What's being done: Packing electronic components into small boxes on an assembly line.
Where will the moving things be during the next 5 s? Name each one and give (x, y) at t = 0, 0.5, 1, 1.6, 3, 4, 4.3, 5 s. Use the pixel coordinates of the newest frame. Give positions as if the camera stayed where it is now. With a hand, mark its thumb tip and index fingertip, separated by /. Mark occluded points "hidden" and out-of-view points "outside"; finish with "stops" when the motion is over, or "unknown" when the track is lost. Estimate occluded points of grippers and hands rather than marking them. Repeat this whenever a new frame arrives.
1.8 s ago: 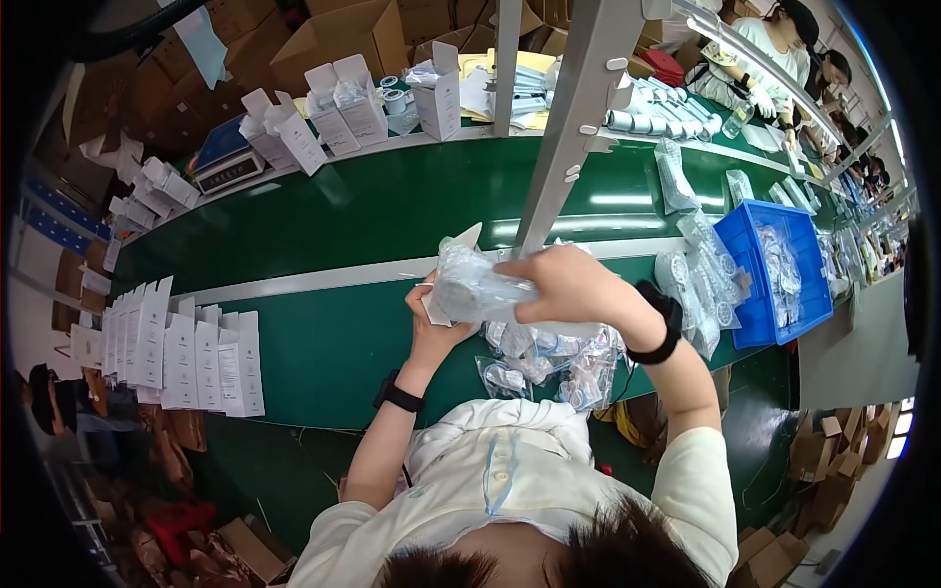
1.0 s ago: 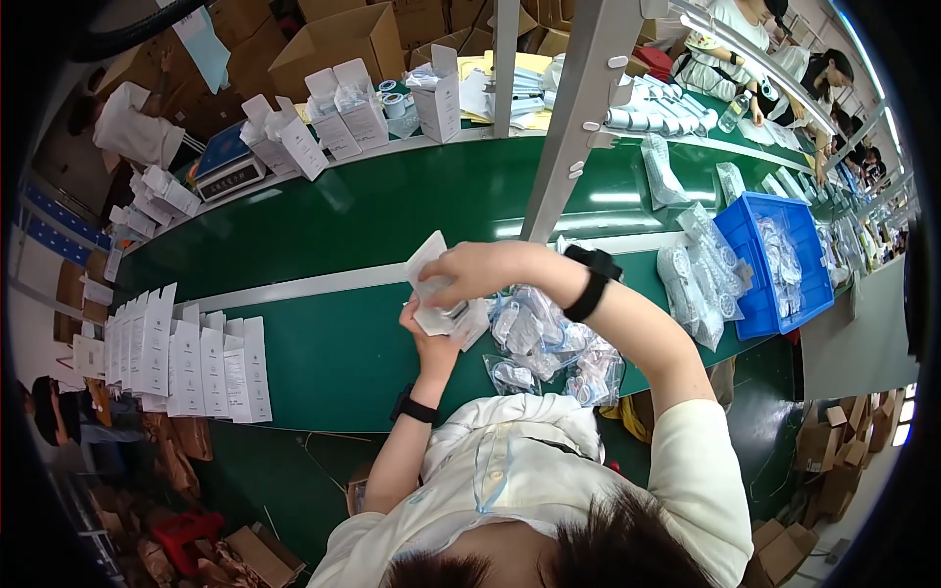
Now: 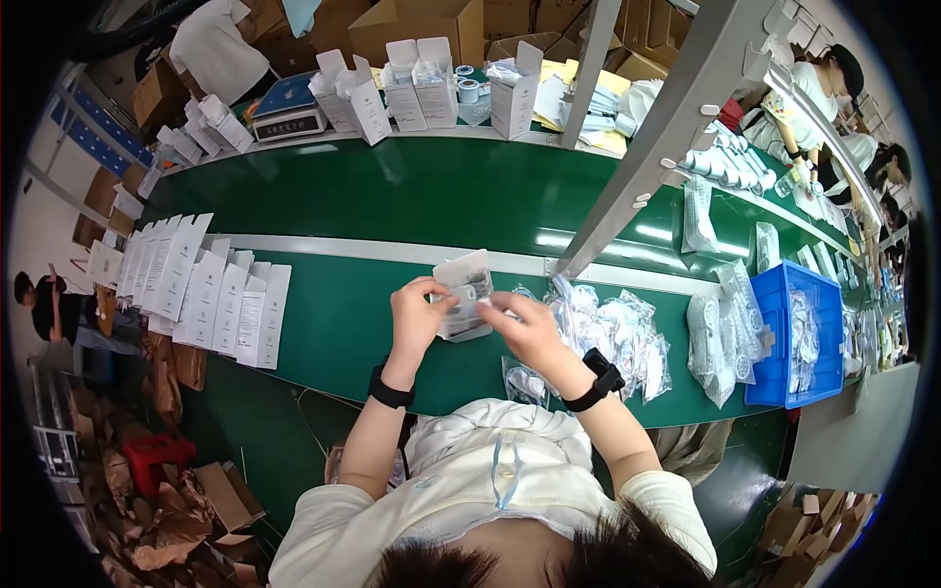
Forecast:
small white carton: (465, 298) (469, 301) (348, 219) stops
small white carton: hidden hidden hidden (442, 333) (497, 317) (443, 321) (455, 323) (450, 315)
bubble-wrapped device: (465, 301) (470, 299) (349, 220) hidden hidden hidden hidden hidden
bubble-wrapped device: (709, 348) (709, 348) (709, 348) (709, 348) (512, 299) (439, 320) (453, 322) (445, 316)
small bagged cable: (478, 306) (472, 323) (348, 235) hidden hidden hidden hidden hidden
small bagged cable: hidden hidden hidden hidden hidden (510, 309) (513, 307) (452, 341)
left hand: (452, 298)/(444, 295) (417, 304)/(403, 281) (172, 313)/(148, 285) (448, 385)/(379, 313) (506, 349)/(465, 305) (455, 360)/(414, 325) (453, 346)/(443, 327) (445, 327)/(435, 324)
right hand: (493, 323)/(484, 311) (469, 338)/(478, 281) (355, 256)/(378, 195) (466, 389)/(489, 299) (541, 302)/(533, 300) (515, 295)/(516, 271) (521, 304)/(518, 287) (458, 361)/(448, 347)

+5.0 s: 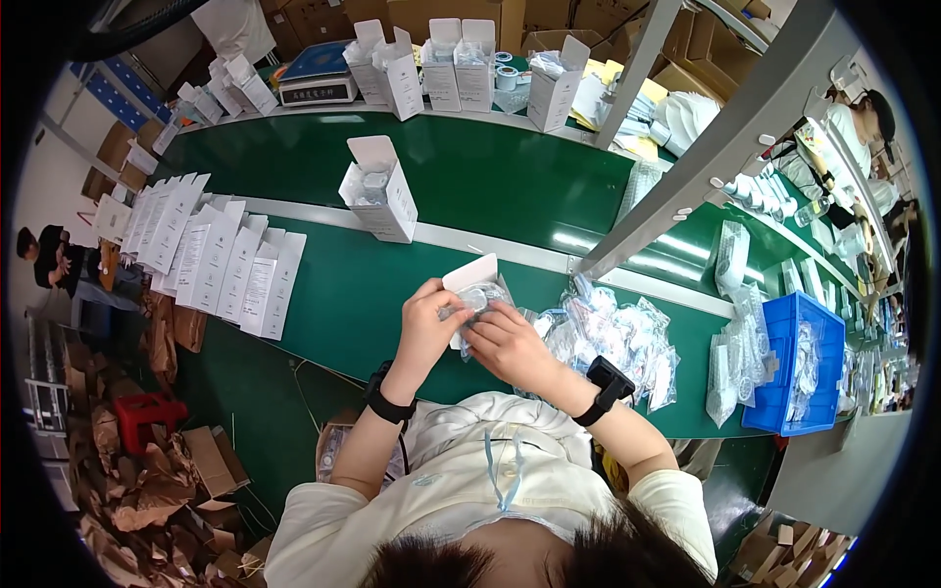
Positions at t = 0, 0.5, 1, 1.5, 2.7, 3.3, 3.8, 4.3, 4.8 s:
small white carton: (476, 298) (481, 304) (479, 300) (475, 233) (434, 196) stops
small white carton: hidden hidden hidden hidden (483, 345) (496, 309) (491, 285) (472, 285) (477, 279)
bubble-wrapped device: (473, 300) (478, 303) (476, 300) (471, 224) (432, 185) stops
bubble-wrapped device: (640, 191) (640, 191) (640, 191) (640, 191) (633, 201) (596, 247) (517, 284) (472, 292) (472, 292)
small bagged cable: (473, 326) (482, 329) (479, 325) (470, 252) (429, 208) stops
small bagged cable: hidden hidden hidden hidden hidden hidden hidden (575, 270) (479, 285)
left hand: (466, 311)/(456, 306) (472, 319)/(463, 314) (472, 317)/(462, 313) (293, 249)/(266, 223) (493, 340)/(497, 295) (513, 319)/(495, 272) (512, 321)/(470, 299) (476, 311)/(467, 296) (458, 293)/(456, 288)
right hand: (476, 348)/(468, 332) (491, 357)/(496, 327) (487, 358)/(485, 329) (466, 277)/(494, 224) (646, 214)/(658, 202) (614, 253)/(635, 239) (509, 319)/(511, 297) (580, 282)/(585, 262) (478, 306)/(472, 285)

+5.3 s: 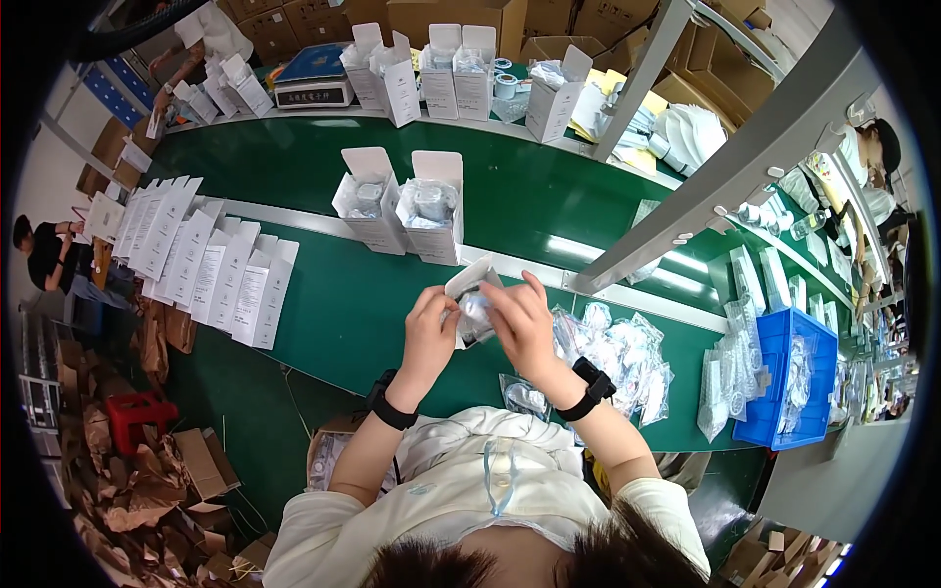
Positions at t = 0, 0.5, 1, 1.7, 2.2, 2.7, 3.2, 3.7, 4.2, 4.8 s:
small white carton: (432, 210) (432, 210) (432, 210) (432, 210) (432, 210) (430, 208) (411, 202) stops
small white carton: (475, 303) (471, 304) (472, 304) (482, 229) stops
small white carton: hidden hidden (249, 301) (254, 295) (377, 340) (381, 345) (381, 345) (381, 351) (510, 296) (497, 305)
bubble-wrapped device: (468, 312) (468, 311) (468, 313) (475, 233) stops
bubble-wrapped device: (644, 235) (644, 235) (644, 235) (644, 235) (601, 228) (666, 337) (666, 332) (664, 345) (650, 316) (588, 283)
small bagged cable: (476, 307) (483, 298) (483, 319) (493, 246) (493, 246) (493, 246) (493, 246) (493, 246) hidden hidden
left hand: (455, 311)/(450, 307) (455, 311)/(450, 307) (452, 310)/(447, 309) (272, 316)/(252, 277) (391, 370)/(352, 322) (414, 177)/(440, 146) (386, 170)/(404, 144) (380, 343)/(370, 304) (496, 334)/(490, 284) (512, 342)/(474, 318)
right hand: (489, 312)/(482, 290) (490, 295)/(492, 273) (489, 346)/(486, 311) (498, 296)/(524, 233) (592, 233)/(614, 211) (663, 344)/(687, 316) (646, 323)/(669, 298) (660, 344)/(686, 319) (677, 311)/(685, 284) (594, 272)/(637, 276)

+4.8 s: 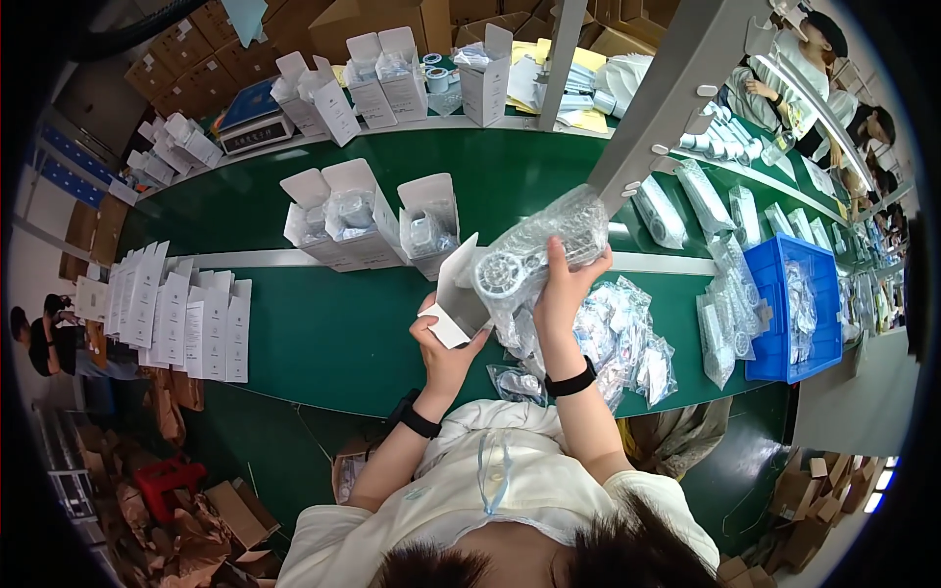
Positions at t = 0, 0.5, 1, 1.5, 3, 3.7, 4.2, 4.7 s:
small white carton: (429, 228) (429, 228) (417, 235) (402, 241) stops
small white carton: (459, 298) (458, 288) (408, 345) (444, 314) (483, 293) (481, 263) (478, 263) (488, 262)
bubble-wrapped device: (425, 234) (425, 234) (411, 240) (396, 248) hidden hidden hidden hidden
bubble-wrapped device: (538, 257) (462, 276) (413, 350) (448, 317) (484, 298) hidden hidden (480, 262)
bubble-wrapped device: (744, 216) (744, 216) (744, 216) (744, 216) (744, 216) (744, 216) (741, 175) (699, 208)
small bagged cable: hidden hidden hidden (524, 290) (495, 301) (493, 265) (495, 263) (503, 276)
left hand: (487, 331)/(441, 316) (492, 323)/(447, 314) (434, 370)/(383, 362) (466, 351)/(415, 323) (457, 295)/(445, 298) (481, 295)/(476, 280) (476, 286)/(477, 274) (439, 291)/(437, 273)
right hand: (550, 244)/(599, 237) (461, 308)/(477, 278) (459, 228)/(447, 219) (515, 303)/(517, 291) (587, 274)/(592, 268) (631, 258)/(649, 225) (667, 260)/(675, 229) (697, 233)/(697, 219)

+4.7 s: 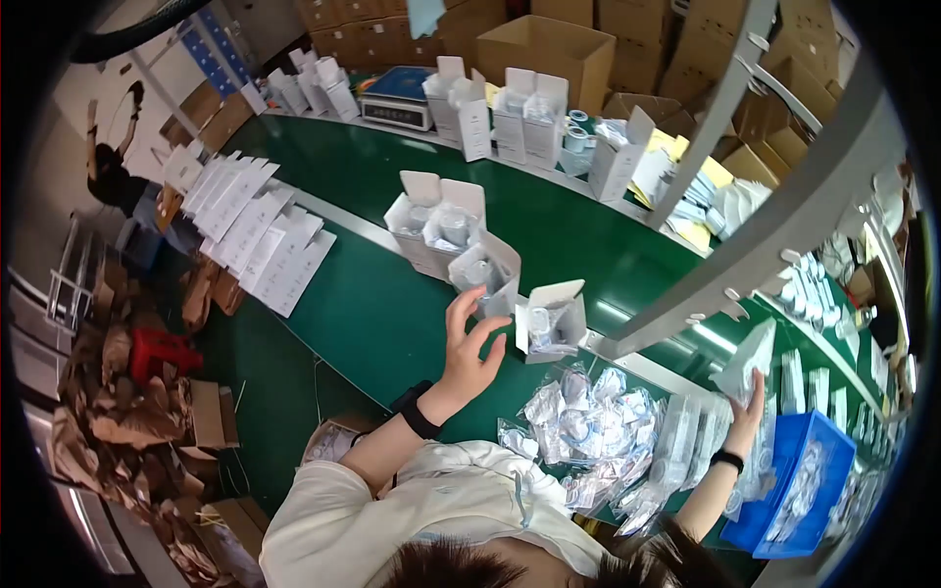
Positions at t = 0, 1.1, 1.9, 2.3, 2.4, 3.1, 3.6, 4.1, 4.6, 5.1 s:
small white carton: hidden (382, 310) (386, 314) (398, 308) (398, 308) (394, 308) (394, 302) (412, 303) (387, 278) (387, 278)
small white carton: hidden hidden hidden hidden (289, 268) (289, 268) (289, 268) (297, 277) (311, 310) (461, 367)
bubble-wrapped device: (745, 365) (402, 313) (396, 282) (410, 318) (411, 319) (419, 313) (431, 308) (441, 316) (400, 280) hidden
small bagged cable: hidden hidden hidden (588, 394) (585, 392) (445, 314) (446, 326) (438, 339) (396, 295) hidden
left hand: (495, 332)/(502, 317) (386, 358)/(373, 290) (418, 344)/(399, 300) (412, 345)/(395, 304) (408, 341)/(396, 305) (404, 304)/(399, 295) (400, 301)/(398, 292) (321, 291)/(311, 255) (300, 314)/(289, 281) (422, 396)/(435, 337)
right hand: (746, 384)/(752, 371) (434, 336)/(479, 295) (420, 309)/(447, 297) (570, 394)/(582, 388) (573, 398)/(583, 389) (440, 319)/(434, 314) (409, 355)/(405, 329) (411, 345)/(456, 301) (508, 387)/(521, 369) (671, 443)/(703, 423)

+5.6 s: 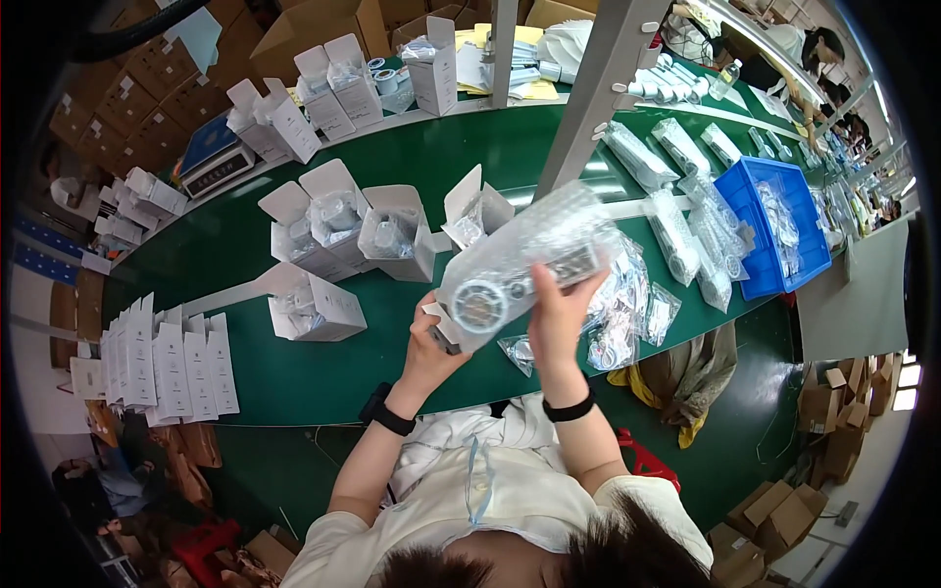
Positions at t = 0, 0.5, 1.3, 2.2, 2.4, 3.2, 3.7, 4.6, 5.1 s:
small white carton: (298, 232) (298, 232) (298, 232) (298, 232) (298, 232) (298, 232) (266, 252) (271, 277) (271, 277)
small white carton: (397, 235) (397, 235) (397, 235) (397, 235) (397, 235) (345, 269) stops
small white carton: (475, 215) (475, 215) (475, 215) (486, 234) (473, 222) (407, 258) stops
small white carton: (445, 323) (427, 312) (423, 325) (363, 330) stops
small white carton: hidden hidden hidden hidden hidden hidden hidden (138, 350) (116, 319)
bubble-wrapped device: (526, 265) (433, 310) (427, 325) (366, 324) stops
small bagged cable: hidden hidden hidden (488, 243) (476, 234) (410, 276) stops
small bagged cable: hidden hidden (484, 315) (380, 346) stops
left hand: (476, 342)/(443, 316) (452, 356)/(413, 340) (417, 335)/(410, 330) (345, 357)/(324, 346) (271, 346)/(263, 337) (259, 295)/(265, 285) (286, 284)/(275, 254) (183, 347)/(158, 334) (144, 374)/(109, 362)
right hand: (539, 270)/(595, 243) (453, 325)/(456, 295) (484, 316)/(509, 294) (496, 270)/(489, 235) (471, 262)/(476, 230) (454, 266)/(443, 231) (401, 210)/(391, 210) (460, 168)/(447, 161) (516, 231)/(505, 203)

